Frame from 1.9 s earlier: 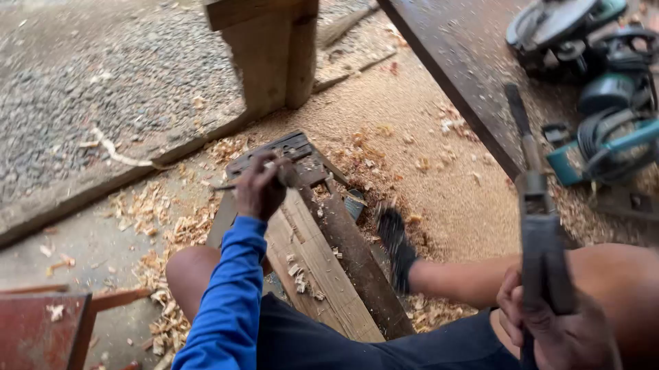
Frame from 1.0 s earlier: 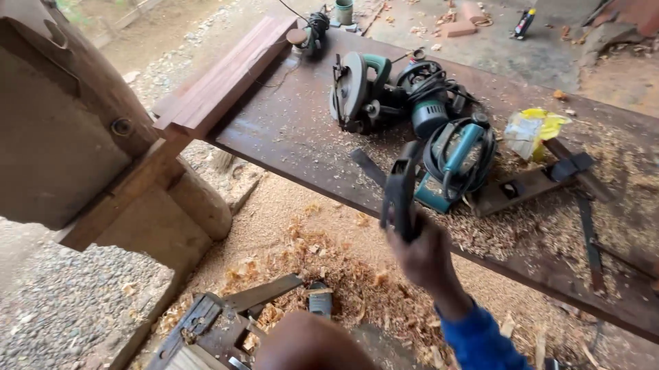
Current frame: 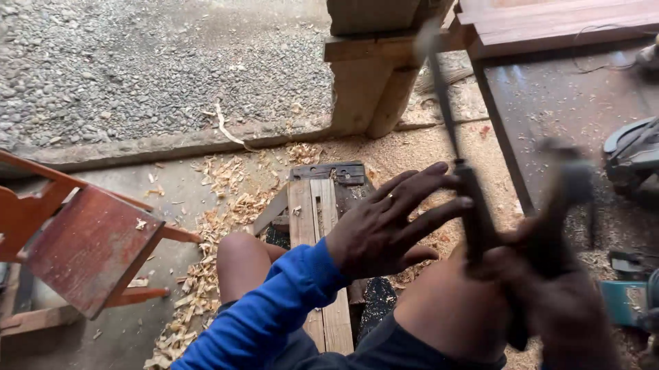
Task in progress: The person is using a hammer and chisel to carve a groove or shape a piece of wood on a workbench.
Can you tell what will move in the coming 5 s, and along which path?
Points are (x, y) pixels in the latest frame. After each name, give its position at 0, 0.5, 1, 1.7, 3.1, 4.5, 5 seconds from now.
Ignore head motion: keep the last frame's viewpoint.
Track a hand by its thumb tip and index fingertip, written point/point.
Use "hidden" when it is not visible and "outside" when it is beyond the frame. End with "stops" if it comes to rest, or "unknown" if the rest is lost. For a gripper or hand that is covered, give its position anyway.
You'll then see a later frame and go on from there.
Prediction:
black claw hammer: (546, 231) (431, 249) (410, 247) (396, 245) (378, 236) (414, 216) (338, 224)
wooden-handled chisel: (463, 180) (333, 229) (332, 225) (339, 228) (336, 230) (322, 216) (329, 222)
left hand: (438, 256)/(456, 201) (356, 240)/(347, 231) (353, 233)/(345, 232) (353, 237)/(350, 231) (352, 239)/(344, 229) (338, 218)/(330, 218) (341, 224)/(337, 209)
right hand: (499, 257)/(510, 238) (418, 253)/(414, 262) (400, 250)/(398, 259) (384, 256)/(385, 252) (371, 255)/(374, 265) (414, 234)/(404, 238) (339, 242)/(347, 230)

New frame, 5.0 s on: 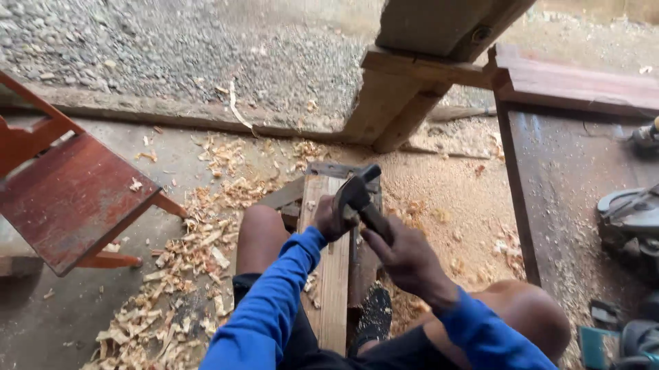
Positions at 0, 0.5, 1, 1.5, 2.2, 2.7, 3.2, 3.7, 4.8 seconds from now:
black claw hammer: (371, 214) (382, 205) (435, 210) (433, 195) (483, 131) (394, 205) (420, 195) (574, 158) (402, 187)
wooden-handled chisel: (345, 214) (344, 206) (361, 180) (356, 191) (348, 195) (352, 183) (355, 172) (345, 173) (354, 163)
left hand: (360, 217)/(358, 202) (361, 208)/(357, 203) (376, 192)/(372, 183) (371, 204)/(364, 191) (363, 206)/(357, 197) (361, 185)/(356, 189) (368, 183)/(364, 178) (360, 180)/(354, 178) (363, 166)/(364, 163)
right hand: (371, 230)/(377, 221) (381, 227)/(391, 228) (429, 223)/(425, 235) (434, 212)/(428, 220) (436, 188)/(429, 184) (384, 222)/(393, 222) (412, 208)/(404, 217) (484, 166)/(458, 158) (393, 198)/(392, 211)

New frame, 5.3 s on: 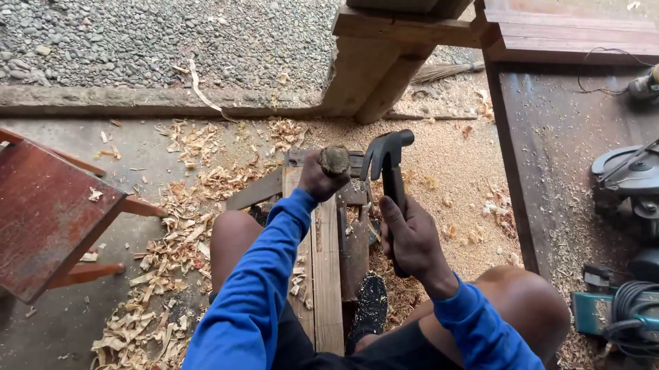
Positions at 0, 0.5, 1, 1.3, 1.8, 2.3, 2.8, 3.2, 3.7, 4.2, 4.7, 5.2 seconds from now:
black claw hammer: (392, 183) (395, 181) (468, 95) (365, 112) (526, 47) (512, 66) (497, 79) (381, 194) (416, 200) (582, 122) (393, 104) (354, 145)
wooden-handled chisel: (333, 162) (338, 164) (332, 145) (328, 138) (325, 143) (324, 157) (326, 167) (329, 169) (332, 173) (328, 165) (328, 163) (325, 153)
left hand: (350, 172)/(343, 173) (352, 176)/(346, 171) (347, 153)/(337, 159) (346, 150)/(336, 154) (343, 151)/(333, 154) (339, 159)/(334, 162) (343, 178)/(330, 167) (345, 187)/(341, 184) (347, 184)/(342, 181) (346, 175)/(340, 169) (344, 174)/(339, 169) (340, 167)/(332, 159)
right hand: (385, 202)/(382, 213) (387, 201)/(382, 212) (470, 138)/(442, 142) (361, 145)/(367, 159) (380, 116)/(381, 126) (452, 104)/(433, 116) (412, 156)/(414, 156) (374, 220)/(388, 230) (412, 219)/(405, 227) (500, 172)/(472, 201) (392, 147)/(389, 152) (358, 172)/(369, 182)

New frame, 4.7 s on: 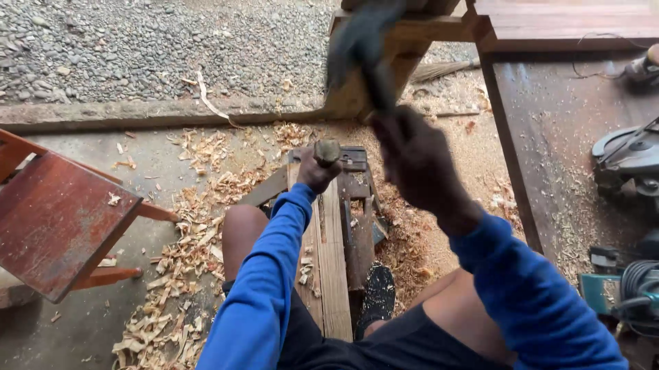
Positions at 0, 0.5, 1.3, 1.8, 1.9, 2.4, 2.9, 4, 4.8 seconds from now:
black claw hammer: (378, 84) (347, 129) (537, 181) (522, 240) (384, 206) (405, 186) (393, 192) (358, 144) (505, 219)
wooden-handled chisel: (326, 154) (323, 145) (320, 183) (331, 202) (334, 204) (332, 158) (327, 163) (325, 159) (333, 204)
left hand: (341, 164)/(337, 159) (338, 157)/(330, 150) (337, 185)/(328, 175) (345, 206)/(341, 198) (346, 208)/(341, 201) (350, 169)/(343, 168) (344, 174)/(339, 174) (341, 171)/(337, 169) (350, 211)/(344, 199)
right hand: (378, 123)/(377, 131) (351, 155)/(363, 165) (381, 194)/(387, 185) (403, 233)/(410, 225) (382, 241)/(391, 230) (397, 217)/(404, 218) (393, 216)/(398, 217) (368, 170)/(380, 189) (418, 239)/(418, 214)

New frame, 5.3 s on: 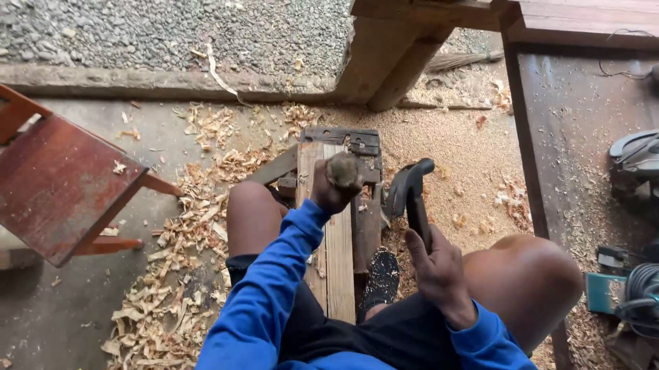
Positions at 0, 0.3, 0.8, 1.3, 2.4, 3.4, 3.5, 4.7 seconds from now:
black claw hammer: (416, 211) (414, 211) (588, 122) (591, 93) (536, 249) (539, 341) (380, 246) (373, 243)
wooden-handled chisel: (342, 172) (346, 171) (345, 150) (343, 154) (338, 185) (351, 226) (349, 224) (344, 226)
left hand: (362, 181)/(355, 177) (361, 180)/(358, 178) (363, 159)/(353, 162) (360, 169)/(350, 167) (351, 192)/(347, 187) (360, 232)/(355, 213) (359, 224)/(358, 207) (362, 231)/(357, 219)
right hand: (407, 233)/(412, 244) (406, 234)/(409, 241) (476, 156)/(454, 166) (446, 163)/(444, 155) (447, 248)/(437, 229) (404, 259)/(413, 255) (396, 260)/(406, 253) (389, 270)/(396, 261)

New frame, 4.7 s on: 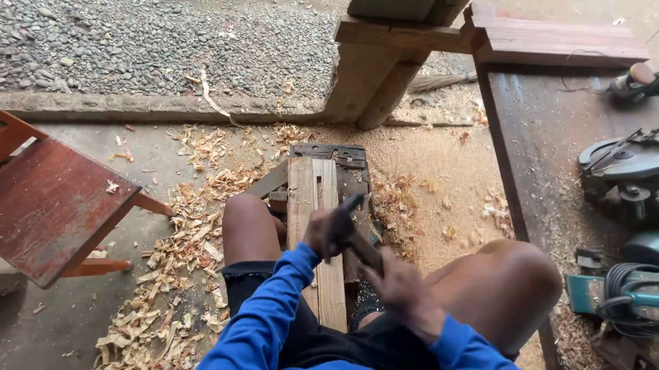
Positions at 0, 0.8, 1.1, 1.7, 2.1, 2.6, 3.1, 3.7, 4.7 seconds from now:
black claw hammer: (360, 247) (438, 239) (439, 240) (425, 239) (341, 222) (349, 220) (356, 230) (414, 233) (419, 233)
wooden-handled chisel: (332, 232) (307, 184) (312, 203) (306, 208) (312, 213) (329, 210) (330, 215) (285, 232) (295, 214)
left hand: (349, 236)/(344, 225) (336, 190)/(310, 172) (337, 203)/(323, 194) (331, 210)/(307, 196) (335, 214)/(325, 202) (349, 215)/(344, 201) (349, 217)/(345, 203) (313, 230)/(309, 224) (319, 212)/(296, 203)
right hand: (376, 272)/(383, 264) (438, 252)/(418, 264) (441, 254)/(420, 266) (427, 256)/(411, 265) (355, 243)/(366, 233) (379, 251)/(383, 252) (376, 250)/(379, 243) (416, 250)/(402, 262) (421, 252)/(403, 264)

